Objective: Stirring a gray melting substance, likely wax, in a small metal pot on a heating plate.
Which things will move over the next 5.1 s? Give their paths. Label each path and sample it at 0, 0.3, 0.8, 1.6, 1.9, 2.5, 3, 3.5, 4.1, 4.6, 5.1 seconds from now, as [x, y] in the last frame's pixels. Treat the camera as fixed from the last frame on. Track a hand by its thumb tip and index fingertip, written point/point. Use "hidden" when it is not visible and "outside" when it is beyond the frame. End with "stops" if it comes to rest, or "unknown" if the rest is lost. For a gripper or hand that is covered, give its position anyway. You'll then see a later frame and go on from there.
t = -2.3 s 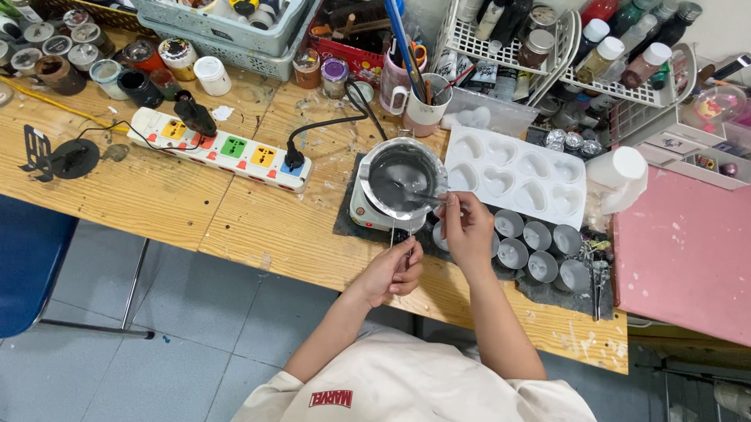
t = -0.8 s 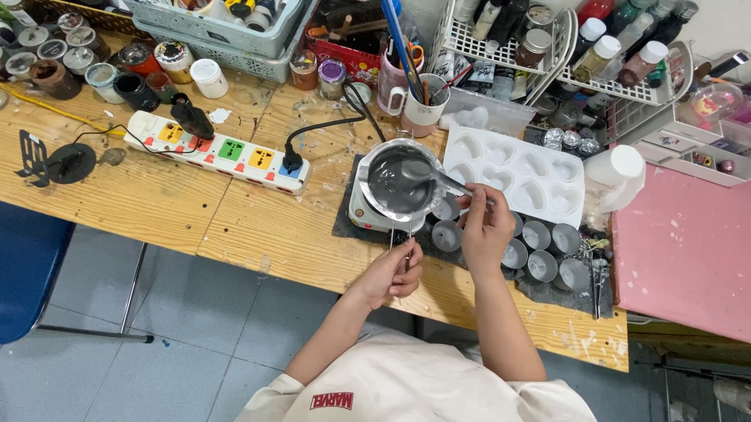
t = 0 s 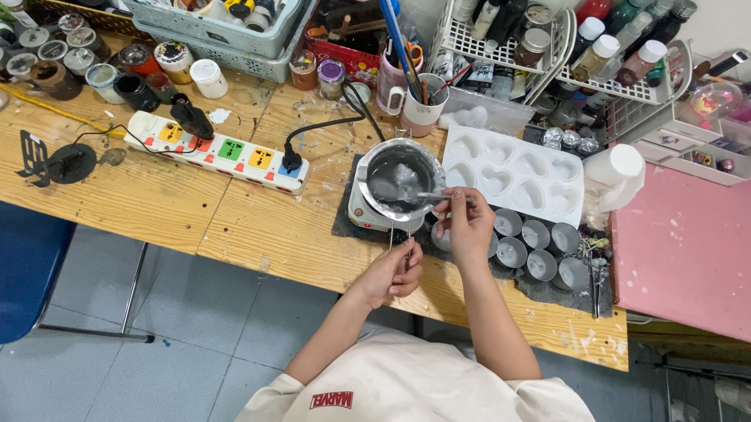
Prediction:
metal spoon: [432, 196] [440, 180] [430, 201] [446, 180] [429, 201] [441, 184] [421, 202] [435, 192] [425, 202] [434, 193] [432, 199]
right hand: [457, 191]/[446, 193] [478, 189]/[468, 187] [449, 201]/[443, 200] [469, 197]/[464, 192] [447, 200]/[442, 199] [480, 190]/[469, 189] [442, 208]/[437, 205] [473, 191]/[461, 192] [447, 205]/[444, 203] [471, 190]/[459, 192] [449, 207]/[447, 205]

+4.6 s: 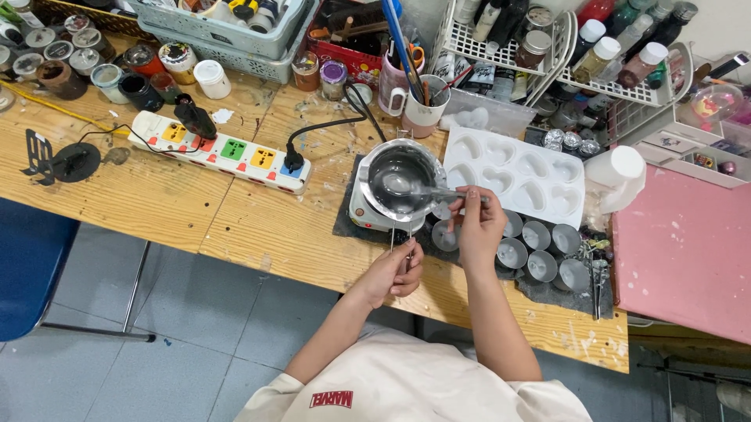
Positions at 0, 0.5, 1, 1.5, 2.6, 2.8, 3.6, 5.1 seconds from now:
right hand: [473, 190]/[461, 191] [451, 206]/[448, 204] [442, 194]/[439, 192] [468, 187]/[457, 188] [470, 196]/[462, 194] [446, 205]/[441, 201] [483, 193]/[473, 191] [454, 206]/[451, 202]

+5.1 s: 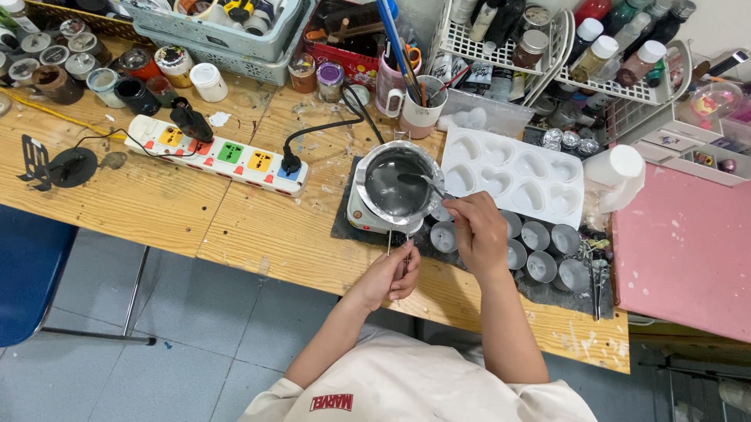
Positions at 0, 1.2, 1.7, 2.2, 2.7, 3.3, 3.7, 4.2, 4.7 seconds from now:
metal spoon: [433, 186] [430, 201] [430, 196] [411, 207] [409, 212] [406, 206] [426, 201] [434, 198] [423, 207]
right hand: [452, 207]/[449, 203] [463, 197]/[450, 199] [452, 211]/[447, 209] [426, 214]/[424, 208] [421, 231]/[420, 223] [422, 214]/[420, 210] [441, 204]/[438, 200] [466, 195]/[454, 195] [439, 211]/[434, 207]

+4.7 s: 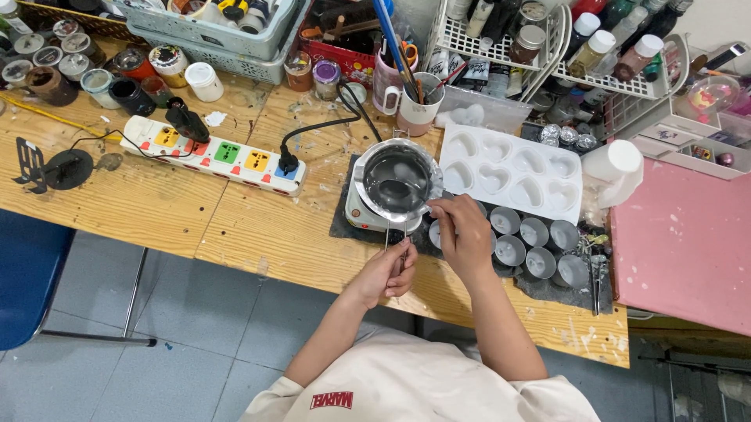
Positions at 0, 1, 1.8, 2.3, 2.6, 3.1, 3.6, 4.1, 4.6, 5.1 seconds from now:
metal spoon: [420, 203] [442, 182] [423, 189] [428, 188] [418, 201] [430, 192] [407, 203] [422, 193] [418, 202] [428, 192]
right hand: [436, 207]/[432, 203] [473, 191]/[465, 189] [439, 201]/[436, 196] [446, 202]/[444, 200] [428, 218]/[426, 208] [452, 180]/[447, 185] [419, 211]/[418, 201] [436, 198]/[436, 195] [431, 204]/[430, 199] [452, 184]/[446, 188]

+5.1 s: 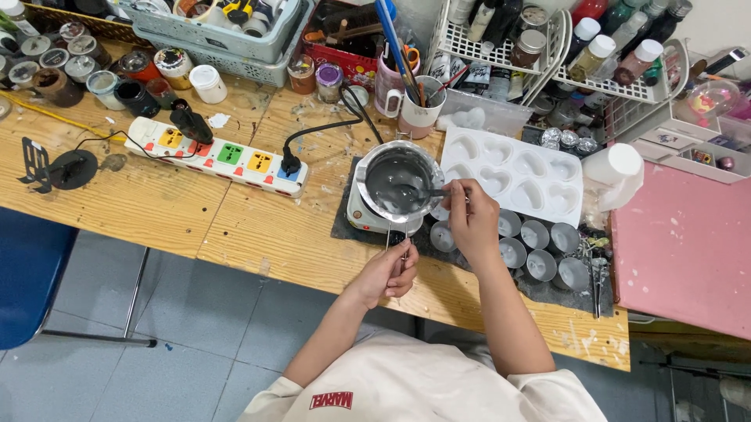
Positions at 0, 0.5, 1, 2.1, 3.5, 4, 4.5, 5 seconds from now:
right hand: [453, 185]/[447, 189] [461, 186]/[449, 189] [453, 199]/[445, 198] [469, 190]/[457, 188] [447, 187]/[443, 192] [435, 195]/[434, 196] [431, 190]/[431, 189] [445, 187]/[445, 186]

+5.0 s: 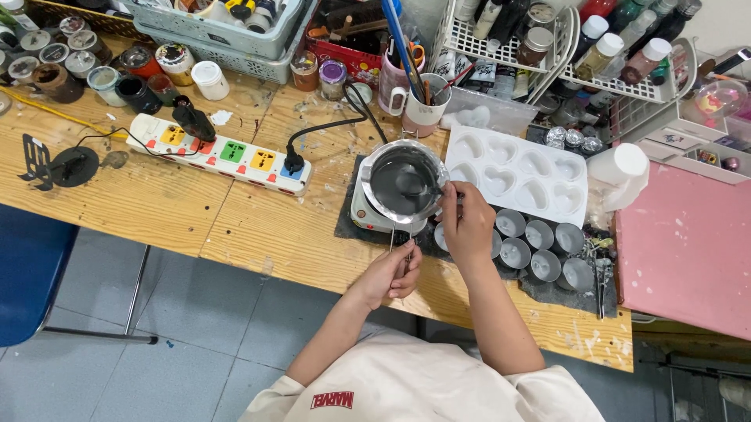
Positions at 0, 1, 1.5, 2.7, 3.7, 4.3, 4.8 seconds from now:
metal spoon: [433, 190] [433, 198] [448, 182] [437, 185] [430, 188] [440, 181] [429, 196]
right hand: [447, 188]/[447, 187] [455, 192]/[445, 194] [483, 189]/[474, 187] [466, 190]/[457, 187] [462, 186]/[450, 186] [473, 187]/[463, 185] [452, 191]/[442, 194]

